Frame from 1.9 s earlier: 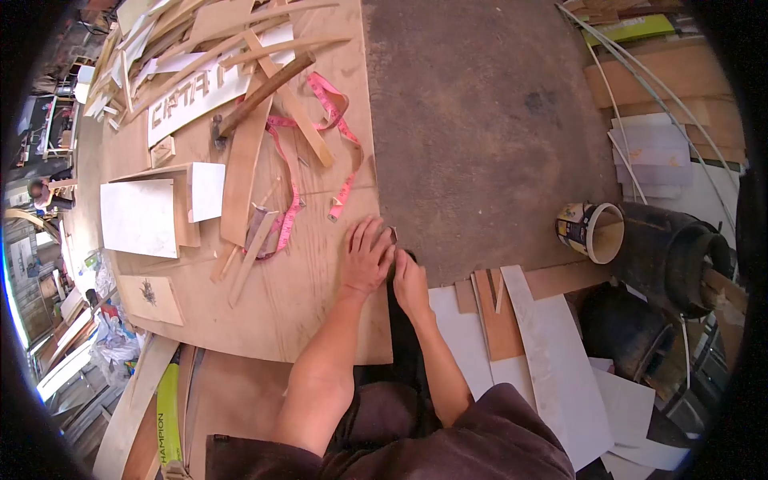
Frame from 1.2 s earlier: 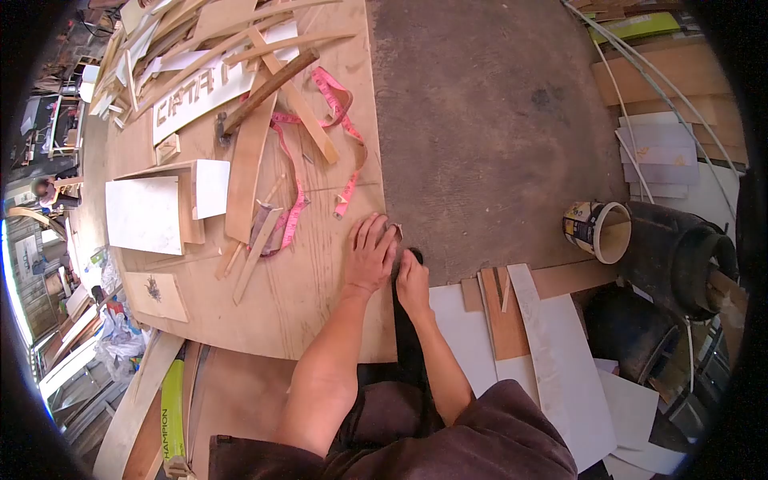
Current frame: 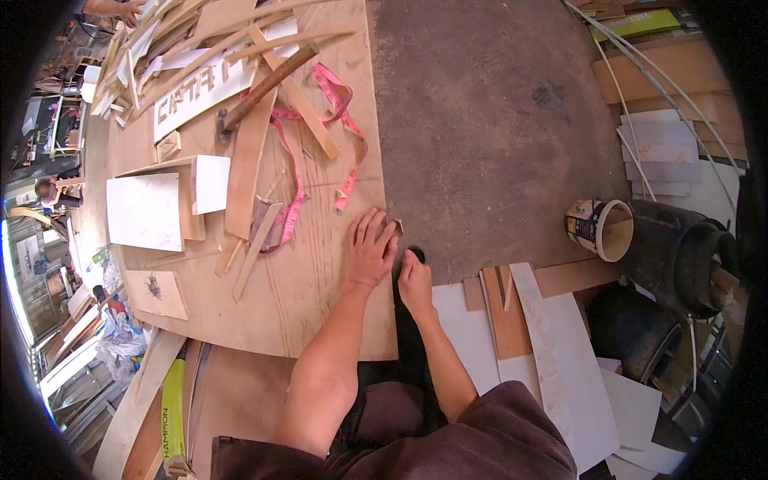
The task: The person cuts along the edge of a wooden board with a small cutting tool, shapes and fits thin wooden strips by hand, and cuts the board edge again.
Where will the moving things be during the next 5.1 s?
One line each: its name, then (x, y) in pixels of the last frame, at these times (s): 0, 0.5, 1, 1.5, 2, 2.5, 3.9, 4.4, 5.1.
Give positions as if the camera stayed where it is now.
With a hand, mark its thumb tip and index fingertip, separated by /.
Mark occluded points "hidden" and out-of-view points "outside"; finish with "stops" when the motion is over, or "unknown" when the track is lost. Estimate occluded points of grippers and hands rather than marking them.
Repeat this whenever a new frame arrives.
right hand: (405, 254)/(401, 258) (402, 235)/(397, 238) (405, 251)/(400, 255) (405, 256)/(402, 261) (401, 237)/(398, 241) (406, 252)/(403, 255) (403, 238)/(400, 239) stops

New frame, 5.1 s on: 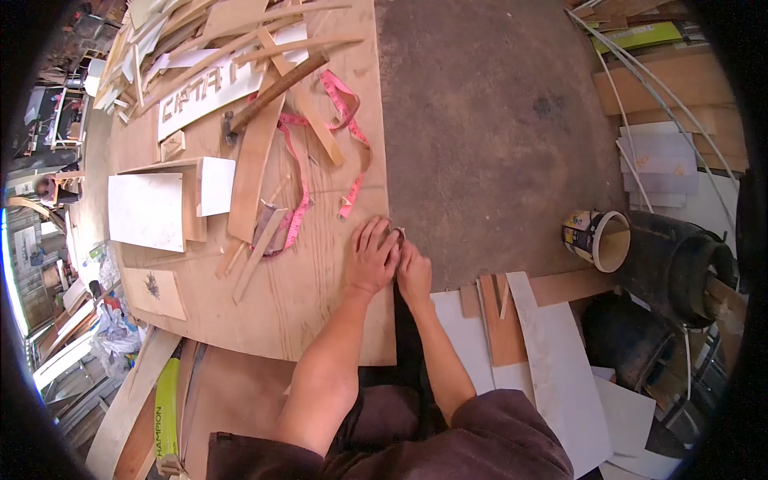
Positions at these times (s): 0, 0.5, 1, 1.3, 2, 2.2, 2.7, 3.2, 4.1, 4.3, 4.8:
thin reddish hacksaw blade: (401, 233) (404, 239) (407, 252) (408, 253) (402, 229) (402, 231) (403, 236) (403, 245) (402, 238) (403, 243) (406, 255)
right hand: (405, 245)/(402, 249) (407, 251)/(403, 258) (409, 265)/(407, 270) (411, 268)/(406, 272) (408, 239)/(403, 248) (421, 274)/(416, 282) (405, 246)/(401, 249) (408, 261)/(402, 269) (406, 253)/(404, 259) (408, 259)/(404, 263) (411, 275)/(406, 280)

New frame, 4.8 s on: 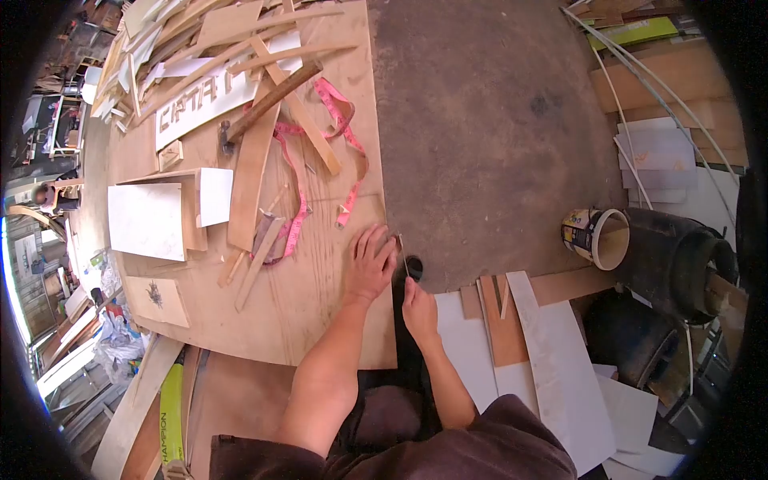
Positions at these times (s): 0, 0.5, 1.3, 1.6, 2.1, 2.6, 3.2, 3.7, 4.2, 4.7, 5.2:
thin reddish hacksaw blade: (404, 260) (398, 243) (400, 251) (403, 257) (397, 241) (390, 227) (403, 257) (397, 240) (393, 236) (399, 248) (401, 249)
right hand: (409, 280)/(405, 285) (409, 267)/(406, 275) (406, 269)/(404, 272) (411, 274)/(408, 288) (404, 254)/(400, 259) (397, 241)/(393, 246) (409, 278)/(407, 283) (402, 253)/(401, 260) (399, 248)/(396, 250) (406, 269)/(404, 274) (407, 267)/(404, 274)

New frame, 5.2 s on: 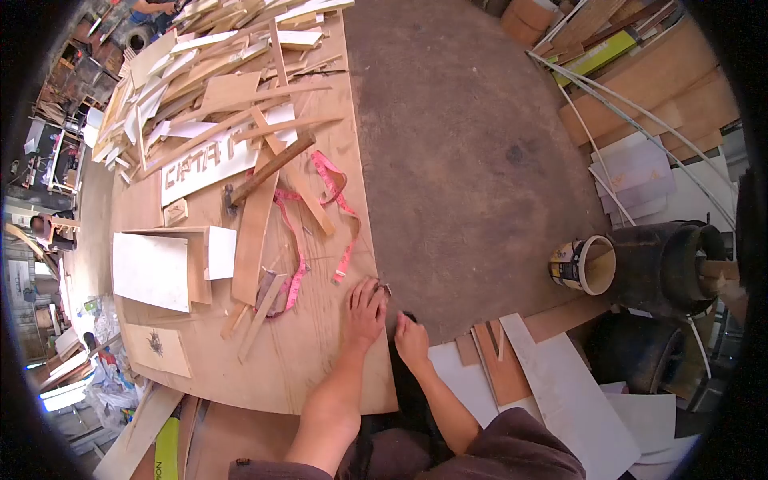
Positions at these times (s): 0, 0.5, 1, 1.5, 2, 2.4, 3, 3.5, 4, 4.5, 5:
thin reddish hacksaw blade: (392, 299) (386, 287) (387, 289) (394, 306) (392, 299) (390, 295) (393, 300) (385, 288) (390, 288) (312, 348) (312, 348)
long thin wooden strip: (385, 287) (383, 286) (384, 286) (385, 288) (386, 288) (385, 287) (386, 286) (380, 283) (367, 300) (218, 407) outside
left hand: (382, 305)/(381, 291) (382, 302)/(380, 289) (382, 301)/(380, 287) (381, 301)/(380, 287) (381, 305)/(381, 290) (382, 303)/(381, 290) (382, 300)/(381, 287) (380, 300)/(378, 287) (374, 307)/(364, 286) (229, 419)/(208, 377) (224, 465)/(177, 450)
right hand: (399, 314)/(398, 322) (391, 297)/(388, 302) (394, 303)/(390, 307) (401, 324)/(400, 331) (399, 316)/(399, 326) (395, 310)/(394, 312) (396, 315)/(397, 317) (392, 301)/(394, 312) (411, 337)/(408, 338) (287, 364)/(294, 339) outside/(185, 463)

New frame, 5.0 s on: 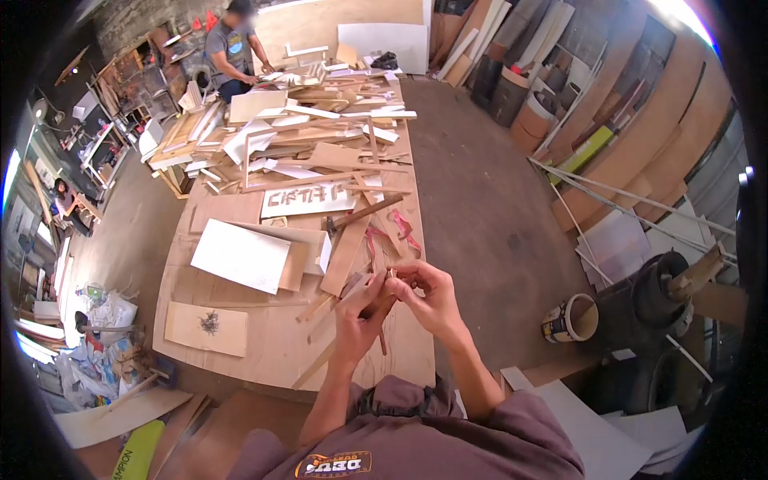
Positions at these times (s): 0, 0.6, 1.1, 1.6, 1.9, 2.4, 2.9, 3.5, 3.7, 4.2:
long thin wooden strip: (340, 340) (377, 351) (462, 324) (511, 305) (525, 306) (552, 282) (540, 311) (513, 347) (495, 326) (523, 290)
left hand: (392, 299)/(383, 269) (448, 305)/(445, 276) (489, 286)/(492, 257) (524, 280)/(531, 257) (539, 279)/(551, 260) (543, 294)/(550, 270) (549, 297)/(543, 285) (542, 294)/(531, 287) (519, 301)/(510, 289) (516, 303)/(513, 287)
right hand: (392, 281)/(391, 270) (486, 263)/(492, 251) (511, 266)/(505, 262) (551, 263)/(551, 257) (559, 268)/(563, 262) (565, 282)/(565, 274) (561, 283)/(559, 276) (554, 277)/(554, 270) (564, 257)/(564, 247) (548, 278)/(547, 266)

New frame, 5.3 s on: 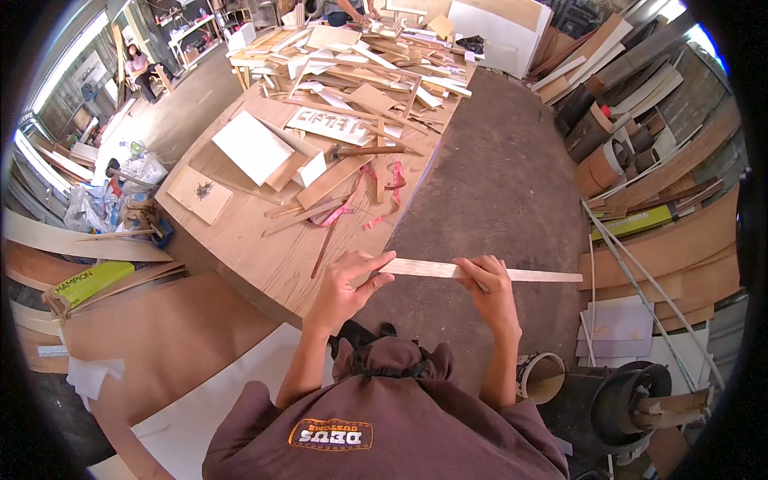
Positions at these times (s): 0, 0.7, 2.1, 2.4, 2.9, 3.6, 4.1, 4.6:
long thin wooden strip: (480, 272) (474, 283) (497, 285) (492, 279) (395, 249) (257, 222) (235, 224) (233, 225)
left hand: (392, 281)/(394, 252) (403, 288)/(402, 276) (413, 278)/(412, 271) (403, 274)/(403, 269) (276, 241)/(281, 241) (249, 234)/(248, 219) (266, 221)/(271, 212) (266, 220)/(272, 210)
right hand: (460, 279)/(457, 262) (425, 287)/(417, 267) (445, 283)/(441, 264) (439, 279)/(433, 258) (427, 260)/(424, 239) (336, 213)/(343, 197) (289, 213)/(295, 197) (293, 203)/(294, 199)

